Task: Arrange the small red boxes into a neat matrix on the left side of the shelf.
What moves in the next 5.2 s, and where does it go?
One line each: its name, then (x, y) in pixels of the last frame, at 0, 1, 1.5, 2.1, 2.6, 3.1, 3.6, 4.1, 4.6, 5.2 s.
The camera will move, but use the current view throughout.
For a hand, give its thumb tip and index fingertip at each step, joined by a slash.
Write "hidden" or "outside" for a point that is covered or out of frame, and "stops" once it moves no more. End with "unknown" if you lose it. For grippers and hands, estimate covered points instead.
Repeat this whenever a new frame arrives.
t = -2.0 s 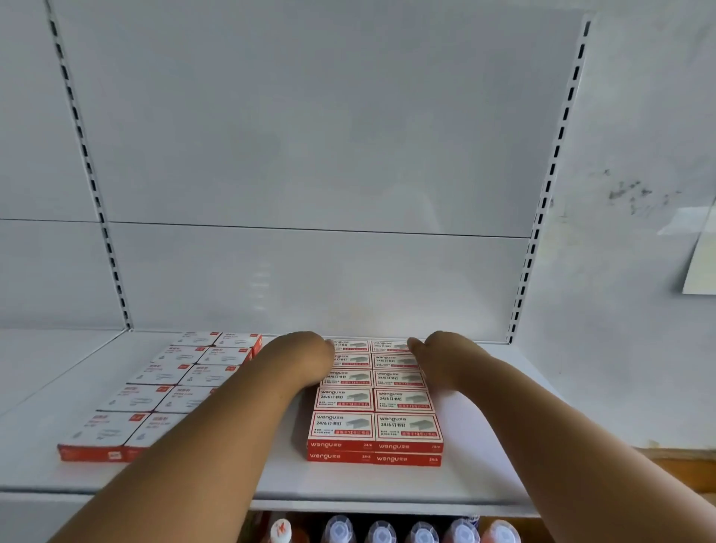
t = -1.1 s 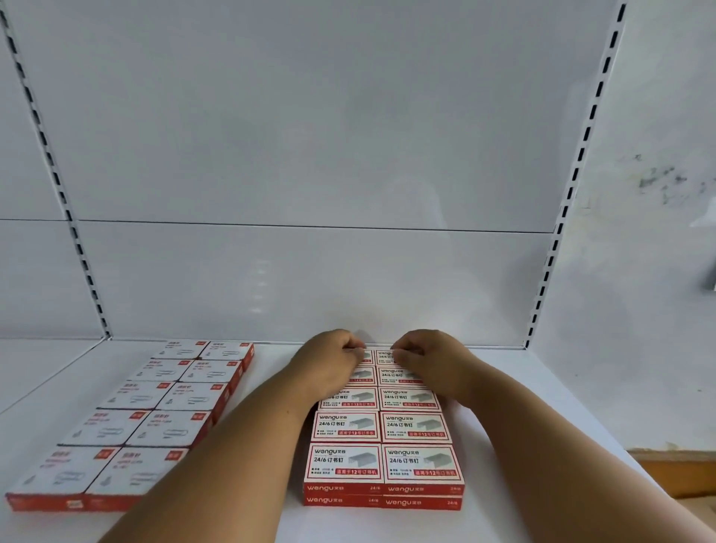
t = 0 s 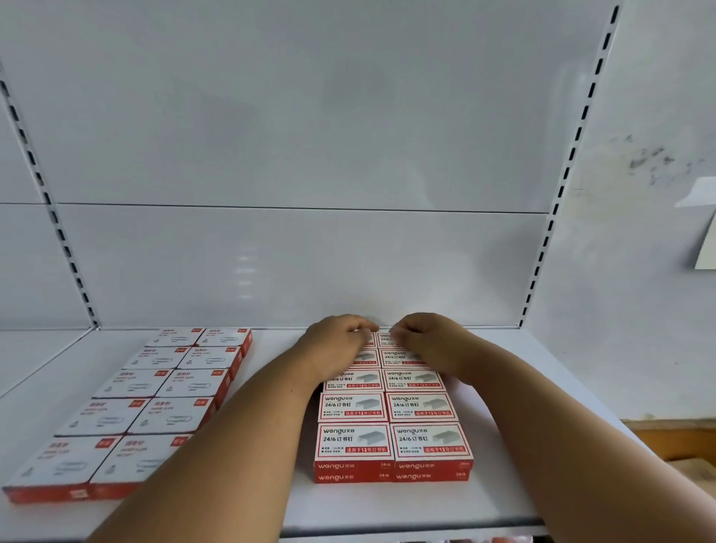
left hand: (370, 326)/(381, 327) (381, 455)/(393, 386) (376, 455)/(364, 366) (357, 452)/(353, 404) (359, 451)/(357, 403) (319, 353)/(329, 378) (338, 397)/(338, 394) (331, 343)/(354, 358) (345, 338)/(358, 344) (357, 324)/(348, 315)
right hand: (392, 328)/(391, 342) (405, 465)/(387, 387) (410, 463)/(409, 370) (435, 455)/(435, 417) (434, 456)/(431, 415) (496, 340)/(459, 347) (435, 398)/(438, 403) (452, 323)/(436, 334) (429, 324)/(400, 362) (401, 323)/(399, 315)

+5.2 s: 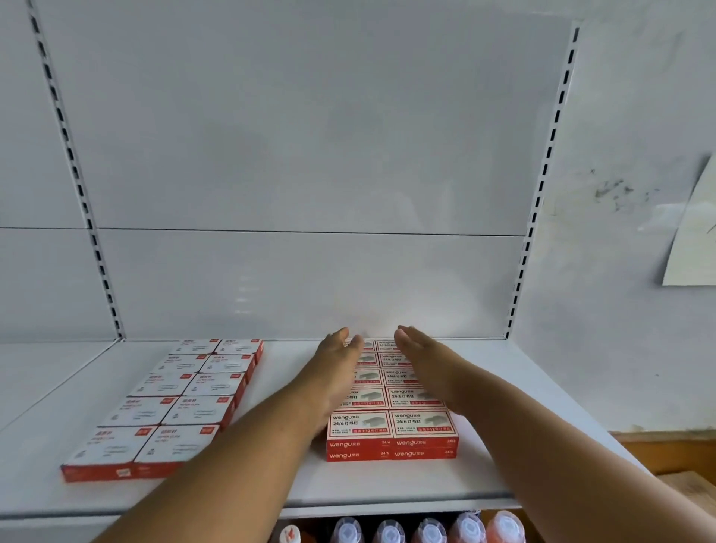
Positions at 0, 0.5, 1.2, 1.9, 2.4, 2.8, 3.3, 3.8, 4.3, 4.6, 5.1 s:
left hand: (358, 331)/(350, 324) (353, 333)/(354, 318) (361, 335)/(362, 339) (360, 335)/(362, 342) (331, 332)/(321, 348) (333, 334)/(325, 358) (334, 337)/(326, 359) (334, 334)/(322, 355) (337, 349)/(328, 367) (338, 349)/(328, 370) (348, 372)/(324, 404)
right hand: (396, 330)/(395, 325) (423, 296)/(421, 291) (389, 339)/(384, 344) (388, 339)/(383, 347) (417, 329)/(429, 359) (410, 336)/(421, 362) (408, 337)/(420, 362) (413, 338)/(433, 371) (412, 349)/(428, 377) (410, 349)/(426, 379) (419, 371)/(447, 407)

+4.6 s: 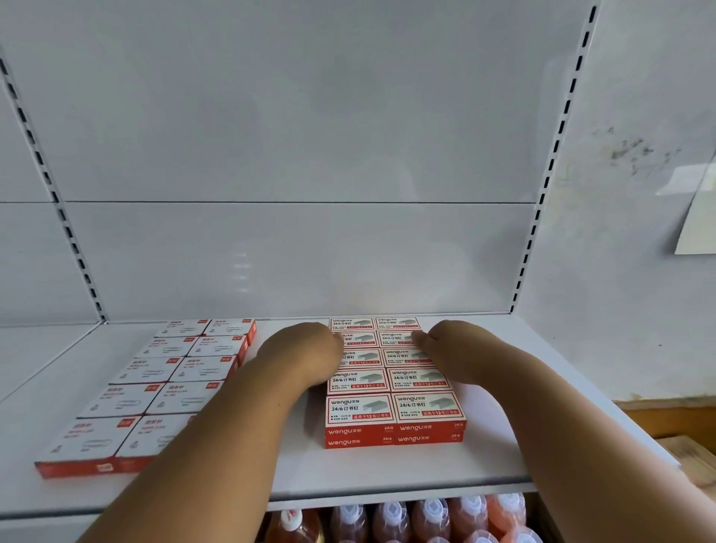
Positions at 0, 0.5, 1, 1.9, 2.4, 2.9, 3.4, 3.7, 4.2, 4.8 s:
left hand: (336, 328)/(325, 351) (346, 353)/(322, 386) (344, 342)/(319, 371) (388, 426)/(392, 359) (384, 423)/(391, 355) (384, 426)/(387, 360) (364, 426)/(350, 385) (361, 424)/(348, 388) (356, 427)/(346, 392) (364, 420)/(348, 343)
right hand: (413, 327)/(429, 357) (423, 351)/(453, 387) (426, 342)/(448, 365) (412, 420)/(398, 368) (413, 438)/(396, 372) (410, 438)/(397, 369) (436, 434)/(419, 397) (433, 433)/(418, 404) (436, 425)/(413, 408) (423, 422)/(426, 342)

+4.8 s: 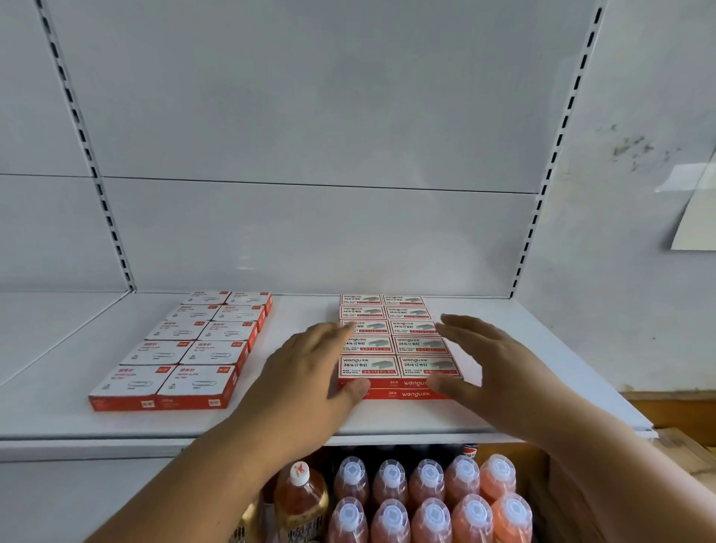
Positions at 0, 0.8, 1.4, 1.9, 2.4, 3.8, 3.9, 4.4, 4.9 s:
left hand: (373, 374)/(360, 308) (393, 361)/(387, 308) (388, 343)/(388, 312) (366, 385)/(343, 357) (365, 382)/(360, 357) (380, 380)/(361, 343) (380, 380)/(362, 343) (346, 310)/(331, 336) (341, 314)/(335, 336)
right hand: (425, 378)/(430, 312) (406, 369)/(403, 318) (401, 331)/(393, 315) (434, 377)/(436, 344) (440, 390)/(477, 395) (426, 382)/(455, 379) (425, 384)/(454, 378) (436, 308)/(456, 339) (427, 317)/(447, 343)

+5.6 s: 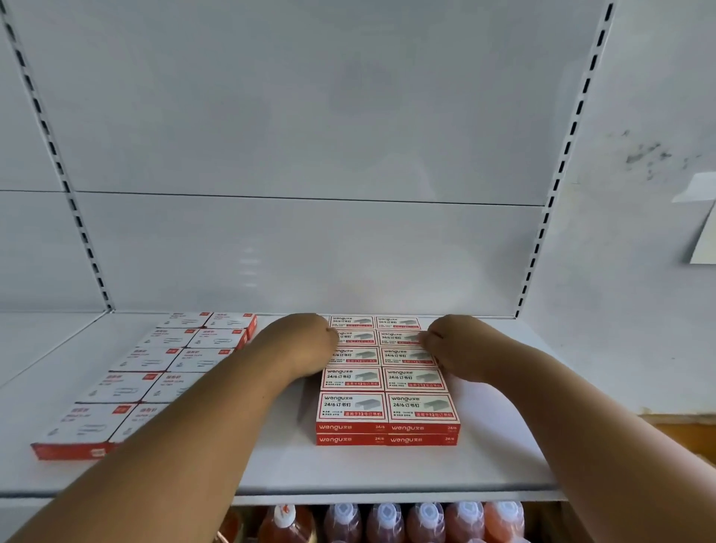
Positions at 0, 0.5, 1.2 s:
left hand: (330, 323)/(322, 344) (326, 319)/(322, 337) (358, 317)/(369, 317)
right hand: (419, 329)/(436, 355) (411, 316)/(428, 336) (384, 322)/(386, 320)

